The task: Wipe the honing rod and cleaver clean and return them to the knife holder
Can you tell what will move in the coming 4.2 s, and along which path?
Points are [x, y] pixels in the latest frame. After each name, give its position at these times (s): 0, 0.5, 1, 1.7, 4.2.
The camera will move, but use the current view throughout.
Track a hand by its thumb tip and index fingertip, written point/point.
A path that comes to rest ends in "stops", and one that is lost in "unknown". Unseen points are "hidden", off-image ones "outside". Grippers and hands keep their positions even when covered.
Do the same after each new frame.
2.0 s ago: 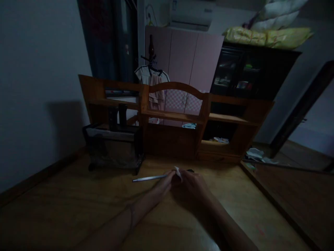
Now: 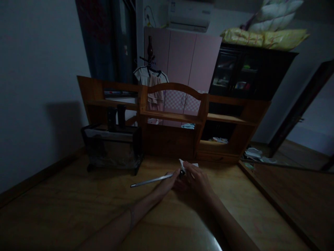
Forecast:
white wipe: [184, 165] [183, 165] [187, 168] [194, 170] [197, 169]
right hand: [189, 172]/[184, 165] [187, 172]/[182, 165] [190, 170]/[188, 170] [198, 167]/[197, 171] [196, 169]/[197, 172]

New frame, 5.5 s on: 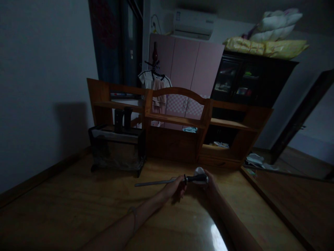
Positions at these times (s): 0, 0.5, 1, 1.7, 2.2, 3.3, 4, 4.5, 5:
steel honing rod with black handle: [172, 181] [169, 179] [170, 182] [172, 183] [170, 180] [167, 192] [169, 185] [170, 181] [169, 182]
white wipe: hidden [210, 168] [183, 176] [193, 173] [206, 171] [199, 175] stops
left hand: [183, 175]/[186, 188] [181, 171]/[184, 183] [184, 174]/[184, 187] [185, 178]/[188, 190] [183, 173]/[183, 184] [179, 168]/[179, 169] [171, 166]/[169, 157] [166, 167]/[170, 154] [163, 165]/[169, 159]

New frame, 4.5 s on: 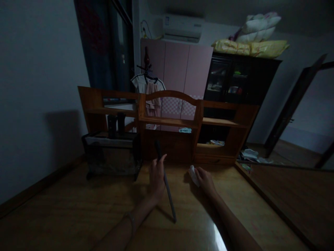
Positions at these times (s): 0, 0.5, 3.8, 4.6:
steel honing rod with black handle: [166, 181] [165, 183] [98, 94] [99, 95]
left hand: [162, 168]/[165, 156] [159, 166]/[164, 160] [102, 90]/[97, 80] [105, 90]/[101, 79]

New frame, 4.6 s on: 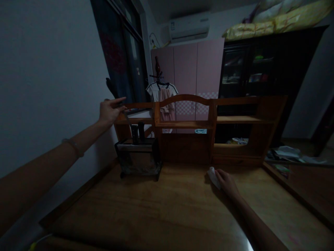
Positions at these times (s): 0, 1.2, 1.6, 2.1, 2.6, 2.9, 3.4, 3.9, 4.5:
steel honing rod with black handle: [124, 112] [136, 120] [133, 126] [134, 130] stops
cleaver with black handle: [141, 132] [141, 132] [141, 132] [141, 132] [141, 132] [141, 132] [144, 129] [160, 124] [190, 116]
white wipe: [214, 177] [213, 178] [213, 178] [211, 178] [212, 179] [213, 179] [213, 179] [213, 179] [225, 171]
left hand: [128, 107]/[125, 99] [139, 118]/[139, 108] [134, 125]/[136, 111] [137, 136]/[139, 118] [136, 129]/[143, 119] [142, 124]/[146, 123] [146, 118]/[147, 118] unknown
right hand: [216, 173]/[214, 174] [215, 174]/[214, 173] [215, 174]/[211, 175] [215, 176]/[212, 174] [214, 174]/[211, 173] [214, 174]/[210, 174] [215, 174]/[211, 174] [215, 174]/[211, 174] [230, 168]/[226, 170]

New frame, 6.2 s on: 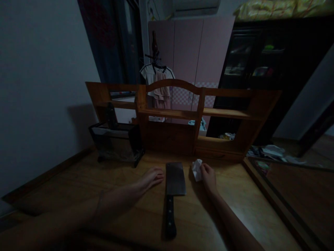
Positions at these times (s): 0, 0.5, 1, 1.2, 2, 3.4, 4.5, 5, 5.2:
white wipe: [197, 169] [194, 171] [172, 166] [180, 160] [182, 158] [177, 163] [180, 170] [184, 168] [164, 181]
right hand: [201, 165]/[198, 167] [198, 165]/[195, 167] [178, 175]/[173, 166] [179, 172]/[180, 160] [180, 169]/[181, 158] [181, 173]/[179, 163] [186, 186]/[178, 171] [191, 189]/[180, 170] [167, 197]/[159, 183]

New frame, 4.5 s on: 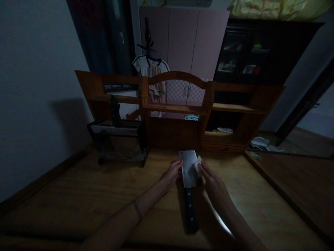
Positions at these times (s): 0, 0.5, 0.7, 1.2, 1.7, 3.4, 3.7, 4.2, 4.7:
white wipe: [198, 165] [204, 163] [185, 177] [205, 173] [208, 176] [181, 149] [195, 149] [198, 155] [193, 166]
right hand: [207, 180]/[196, 166] [213, 183]/[201, 165] [191, 193]/[180, 179] [216, 187]/[203, 173] [216, 189]/[206, 175] [193, 159]/[181, 147] [199, 153]/[192, 147] [203, 166]/[194, 156] [198, 181]/[189, 167]

